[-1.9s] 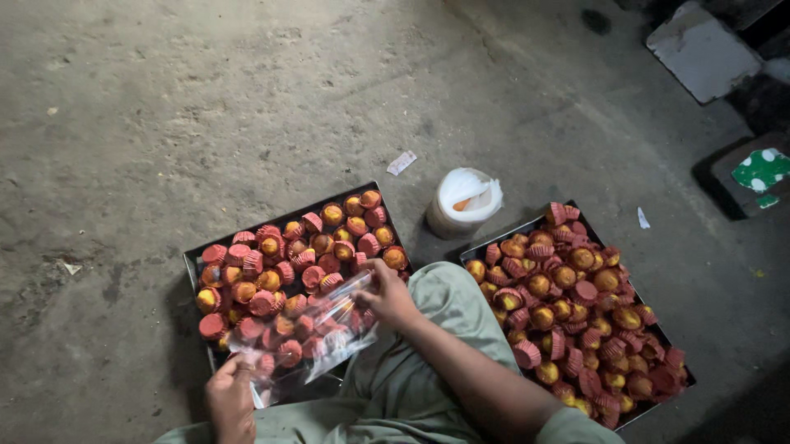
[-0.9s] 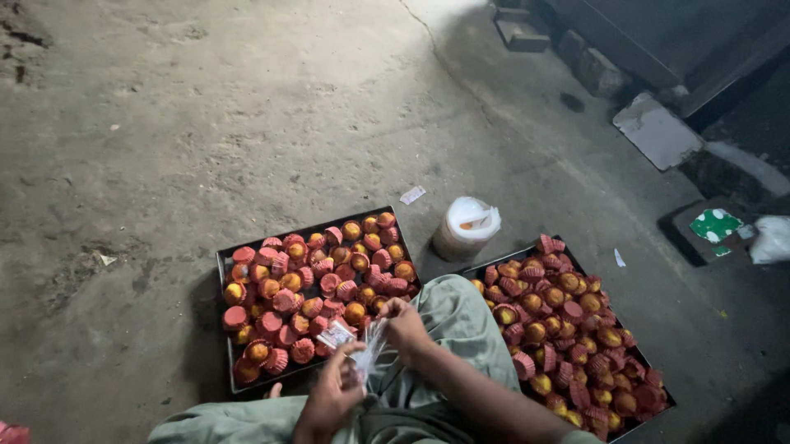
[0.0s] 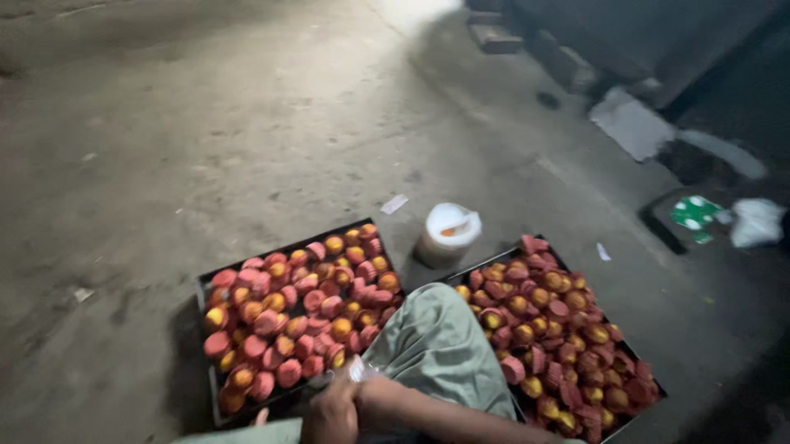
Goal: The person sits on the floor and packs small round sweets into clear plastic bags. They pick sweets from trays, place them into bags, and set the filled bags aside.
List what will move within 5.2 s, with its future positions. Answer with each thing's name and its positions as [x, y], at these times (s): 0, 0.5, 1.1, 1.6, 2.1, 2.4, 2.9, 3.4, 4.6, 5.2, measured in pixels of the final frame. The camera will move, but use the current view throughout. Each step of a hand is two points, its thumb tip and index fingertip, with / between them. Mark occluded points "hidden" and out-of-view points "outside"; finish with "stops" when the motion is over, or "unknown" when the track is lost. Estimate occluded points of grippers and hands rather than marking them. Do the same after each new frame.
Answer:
clear plastic bag: [360, 371] [289, 355] [231, 291] [191, 312] [207, 301] [261, 307] [290, 315] [282, 348] [281, 334] [329, 385]
bunch of sweets in red paper cups: hidden hidden [261, 316] [242, 318] [253, 316] [294, 335] [325, 340] [322, 358] [347, 332] [335, 378]
left hand: [338, 382]/[341, 355] [269, 365]/[267, 351] [265, 321]/[224, 298] [231, 321]/[225, 305] [239, 309]/[234, 301] [303, 312]/[302, 306] [313, 340]/[317, 322] [307, 368]/[308, 353] [283, 358]/[286, 352] [336, 388]/[349, 370]
right hand: [345, 409]/[332, 401] [350, 361]/[331, 348] [327, 326]/[314, 307] [313, 317]/[314, 308] [329, 326]/[332, 300] [322, 313]/[339, 290] [329, 349]/[345, 326] [329, 365]/[330, 347] [336, 363]/[352, 319] [345, 405]/[326, 391]

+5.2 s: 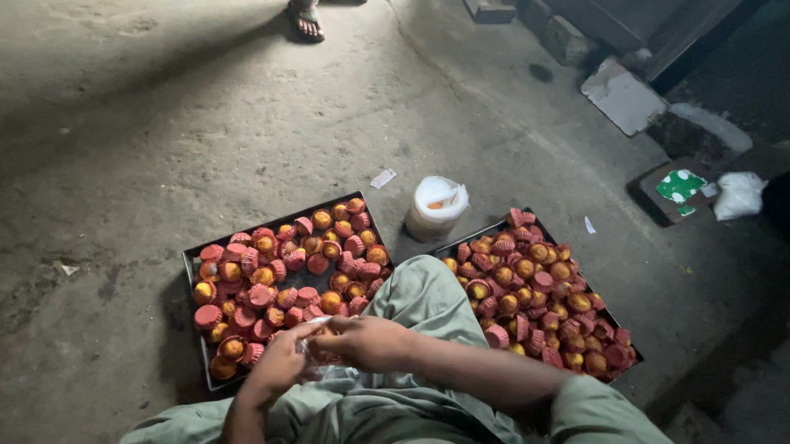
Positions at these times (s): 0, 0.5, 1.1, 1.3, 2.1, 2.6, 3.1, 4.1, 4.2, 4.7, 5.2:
clear plastic bag: [318, 349] [334, 320] [315, 326] [293, 334] [172, 337] [162, 342] [167, 332] [312, 317] [312, 313] [389, 318] [402, 334]
bunch of sweets in red paper cups: [323, 342] hidden hidden hidden [168, 335] [156, 344] [160, 332] hidden hidden hidden hidden
bunch of sweets in red paper cups: hidden hidden hidden hidden [244, 273] [238, 313] [247, 313] [317, 321] hidden hidden hidden
left hand: [326, 353]/[339, 335] [320, 347]/[336, 314] [303, 346]/[318, 320] [267, 347]/[278, 333] [144, 358]/[145, 337] [136, 367]/[130, 343] [144, 358]/[137, 331] [303, 339]/[315, 308] [308, 339]/[319, 307] [464, 336]/[469, 326] [472, 334]/[473, 330]
right hand: [334, 366]/[315, 354] [325, 353]/[323, 350] [317, 359]/[314, 353] [326, 365]/[289, 341] [249, 286]/[238, 273] [238, 325]/[235, 308] [243, 337]/[234, 308] [322, 348]/[323, 341] [326, 344]/[324, 338] [434, 317]/[440, 320] [441, 337]/[443, 331]

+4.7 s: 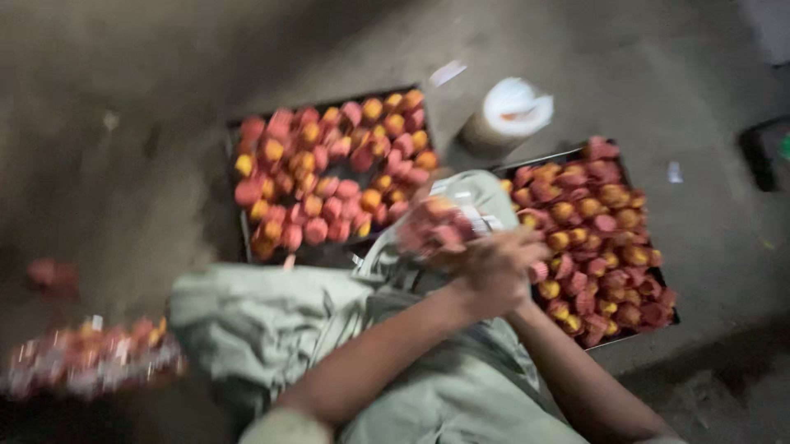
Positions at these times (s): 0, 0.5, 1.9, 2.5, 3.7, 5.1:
clear plastic bag: [442, 229] [449, 246] [395, 320] [440, 224] [426, 255] [167, 347]
left hand: [525, 267]/[534, 258] [532, 265]/[534, 261] [390, 339]/[391, 352] [471, 268]/[464, 245] [461, 292]/[473, 285] [225, 255]/[222, 238]
right hand: [489, 237]/[495, 241] [487, 257]/[489, 251] [431, 324]/[417, 313] [470, 265]/[464, 237] [493, 289]/[476, 277] [347, 259]/[351, 257]

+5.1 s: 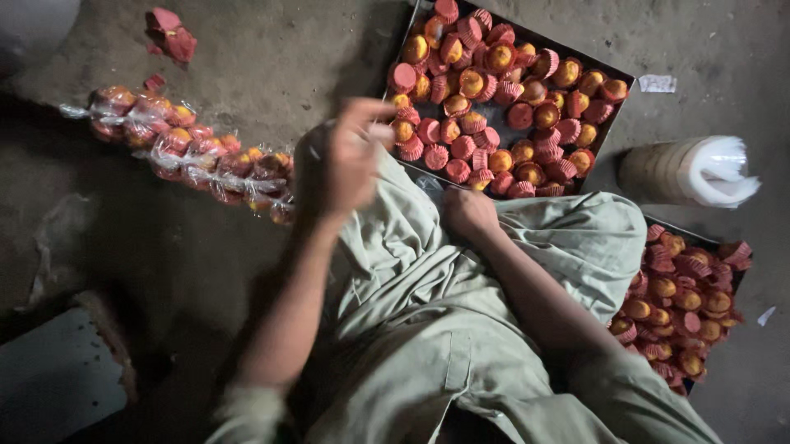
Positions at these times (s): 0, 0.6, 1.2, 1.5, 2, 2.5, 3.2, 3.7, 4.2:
clear plastic bag: hidden [480, 202] [460, 161] [482, 210] [485, 230] [426, 49] [481, 121] [435, 97] [474, 123]
bunch of sweets in red paper cups: hidden hidden hidden hidden hidden [512, 154] [508, 128] [517, 149] [495, 173]
left hand: [383, 135]/[388, 117] [459, 151]/[445, 181] [437, 138]/[433, 139] [472, 193]/[451, 187] [480, 216]/[495, 190] [421, 82]/[398, 52] [455, 147]/[459, 138] [411, 127]/[411, 119] [476, 175]/[486, 162]
right hand: [447, 201]/[450, 201] [515, 204]/[513, 218] [513, 241]/[533, 215] [504, 233]/[510, 236] [516, 247]/[512, 233] [500, 157]/[506, 132] [492, 133]/[512, 113] [503, 159]/[524, 147] [495, 187]/[514, 173]

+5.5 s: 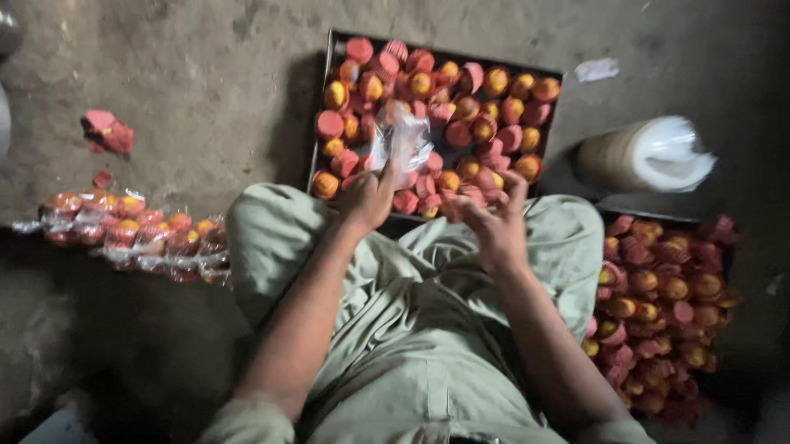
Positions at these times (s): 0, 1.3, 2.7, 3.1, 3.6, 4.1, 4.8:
clear plastic bag: [401, 144] [450, 222] [351, 142] [354, 148] [390, 175] [443, 224] [487, 203]
bunch of sweets in red paper cups: [475, 197] [469, 176] [345, 143] [347, 151] [391, 173] hidden hidden
bunch of sweets in red paper cups: hidden hidden [459, 129] [437, 151] [477, 147] [449, 222] hidden
left hand: [397, 173]/[395, 175] [460, 208]/[488, 200] [317, 149]/[329, 118] [323, 150]/[334, 124] [365, 166]/[380, 150] [427, 207]/[454, 185] [547, 242]/[577, 226]
right hand: [464, 198]/[498, 173] [441, 212]/[431, 198] [444, 151]/[451, 130] [428, 176]/[443, 139] [467, 191]/[506, 145] [446, 234]/[436, 212] [521, 243]/[515, 232]

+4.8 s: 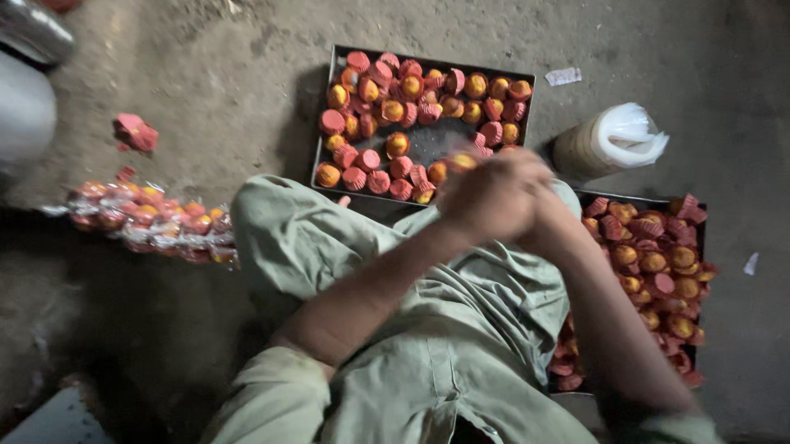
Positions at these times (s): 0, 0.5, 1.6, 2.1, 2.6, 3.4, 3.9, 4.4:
clear plastic bag: [472, 175] [528, 250] [528, 242] [521, 233] [512, 238] [465, 240] [527, 225] [520, 225]
left hand: [521, 193]/[546, 178] [590, 297]/[603, 299] [582, 306]/[582, 305] [582, 298]/[585, 293] [505, 228]/[519, 219] [444, 250]/[455, 258] [555, 274]/[563, 245] [527, 266]/[555, 231]
right hand: [506, 217]/[499, 208] [551, 287]/[558, 278] [535, 295]/[549, 278] [541, 328]/[534, 306] [533, 263]/[544, 258] [498, 265]/[493, 241] [548, 263]/[560, 237] [538, 260]/[541, 247]

